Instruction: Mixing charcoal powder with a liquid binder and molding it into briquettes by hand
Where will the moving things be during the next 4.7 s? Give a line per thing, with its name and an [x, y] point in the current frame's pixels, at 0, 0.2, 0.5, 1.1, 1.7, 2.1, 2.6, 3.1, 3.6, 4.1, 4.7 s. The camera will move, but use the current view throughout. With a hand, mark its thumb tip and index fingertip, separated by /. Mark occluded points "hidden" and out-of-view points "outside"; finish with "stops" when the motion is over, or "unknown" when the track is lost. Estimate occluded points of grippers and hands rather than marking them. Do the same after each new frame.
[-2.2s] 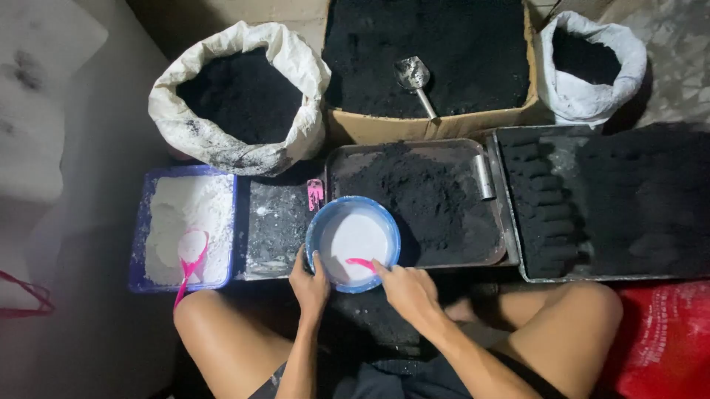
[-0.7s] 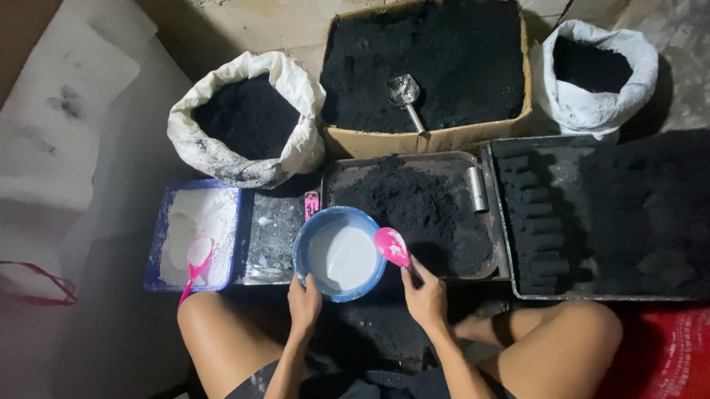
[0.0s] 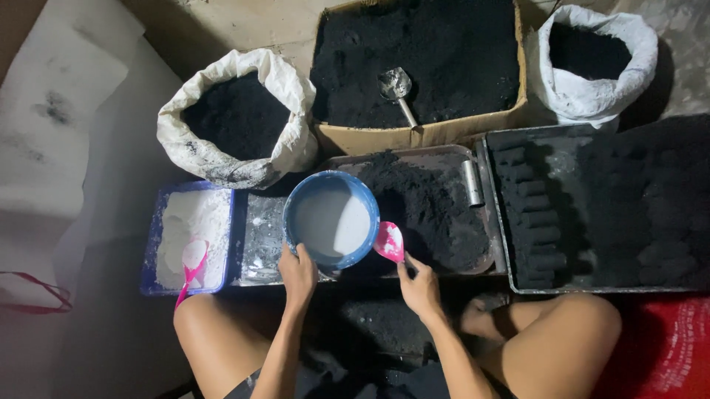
round blue plastic bowl: [332, 219] [336, 219] [339, 218] [352, 237] [339, 265] [334, 265] [329, 263] [320, 246] [330, 243] [336, 223] [333, 207]
pink plastic spoon: [395, 252] [396, 252] [397, 251] [389, 237] [363, 280] [349, 249] [349, 282] [387, 280] [382, 284] [383, 270] [382, 253]
left hand: [300, 243]/[296, 235] [305, 241]/[291, 231] [309, 240]/[295, 226] [318, 252]/[317, 241] [301, 271]/[310, 280] [297, 273]/[306, 278] [290, 273]/[301, 278] [283, 262]/[284, 251] [294, 265]/[281, 238] [305, 246]/[289, 220] [300, 230]/[285, 205]
right hand: [400, 263]/[403, 252] [401, 262]/[404, 253] [401, 262]/[404, 253] [401, 257]/[393, 234] [382, 302]/[366, 283] [360, 275]/[351, 249] [363, 302]/[351, 280] [387, 290]/[397, 280] [380, 294]/[391, 286] [385, 278]/[392, 272] [384, 261]/[391, 255]

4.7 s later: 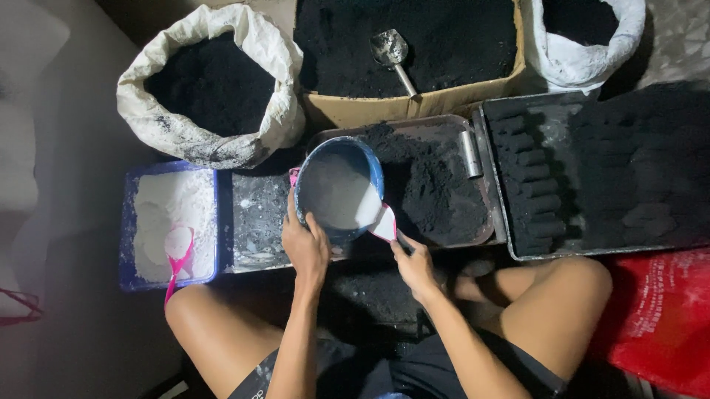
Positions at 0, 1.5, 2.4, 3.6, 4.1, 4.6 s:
round blue plastic bowl: [339, 188] [304, 226] [323, 212] [309, 210] [294, 212] [266, 216]
pink plastic spoon: [389, 233] [409, 183] [381, 254] [377, 251] [378, 245] [407, 199]
left hand: [305, 215]/[287, 189] [267, 249]/[270, 249] [285, 237]/[276, 219] [275, 236]/[255, 223] [260, 238]/[251, 235] [240, 244]/[243, 254]
right hand: [393, 241]/[398, 234] [412, 195]/[411, 175] [375, 260]/[384, 249] [369, 259]/[377, 250] [372, 255]/[378, 245] [401, 213]/[410, 206]

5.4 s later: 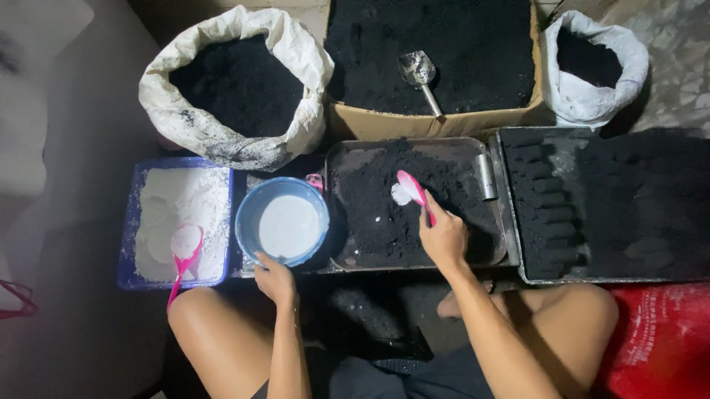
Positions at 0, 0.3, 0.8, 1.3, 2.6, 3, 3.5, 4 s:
pink plastic spoon: [417, 195] [346, 212] [309, 230] stops
left hand: [257, 252]/[260, 266] [265, 252]/[264, 269] [271, 250]/[277, 266] [306, 269]/[316, 270] [386, 215]/[364, 190] stops
right hand: [425, 212]/[423, 194] [354, 227]/[354, 209] [308, 243]/[314, 224] [427, 237]/[430, 223] [418, 233]/[446, 197] [415, 233]/[443, 198] [414, 228]/[441, 197] [430, 236]/[446, 198]

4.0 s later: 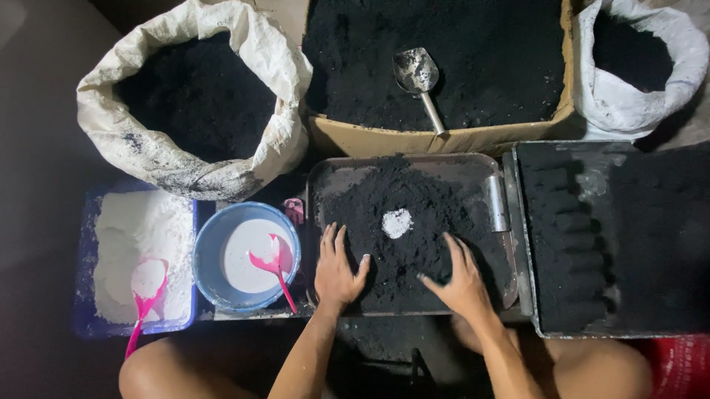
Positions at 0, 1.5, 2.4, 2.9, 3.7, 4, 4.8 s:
right hand: [425, 280]/[445, 235] [419, 223]/[428, 214] [419, 224]/[427, 202] [422, 287]/[457, 217] [438, 268]/[448, 238] [447, 261]/[448, 241] [423, 221]/[415, 204]

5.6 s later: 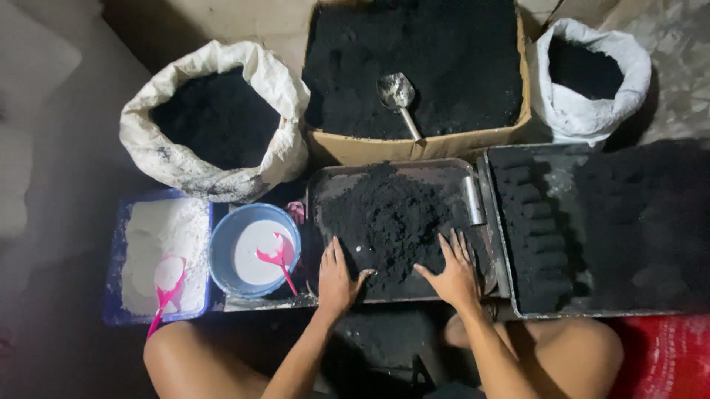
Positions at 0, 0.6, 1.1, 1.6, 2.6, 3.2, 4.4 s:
left hand: [372, 273]/[335, 238] [354, 271]/[342, 249] [347, 268]/[339, 255] [399, 227]/[388, 212] [354, 253]/[334, 231] [383, 286]/[340, 264] [346, 252]/[339, 251]
right hand: [415, 267]/[440, 236] [419, 265]/[442, 237] [422, 263]/[442, 239] [424, 263]/[443, 236] [384, 278]/[422, 247] [445, 272]/[449, 259] [427, 242]/[438, 239]

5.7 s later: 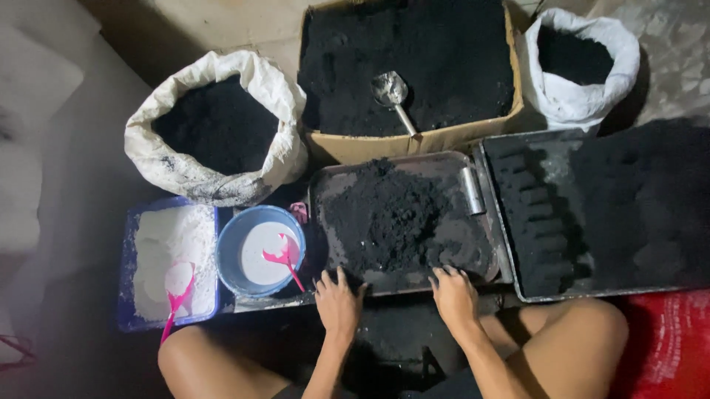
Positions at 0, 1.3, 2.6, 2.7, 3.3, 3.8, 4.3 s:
left hand: [365, 286]/[337, 267] [357, 236]/[333, 212] [359, 231]/[337, 209] stops
right hand: [430, 279]/[434, 269] [360, 165]/[379, 167] [369, 195]/[374, 166] [363, 213]/[356, 193] [365, 216]/[372, 179] [372, 248]/[374, 193] [385, 237]/[381, 205]

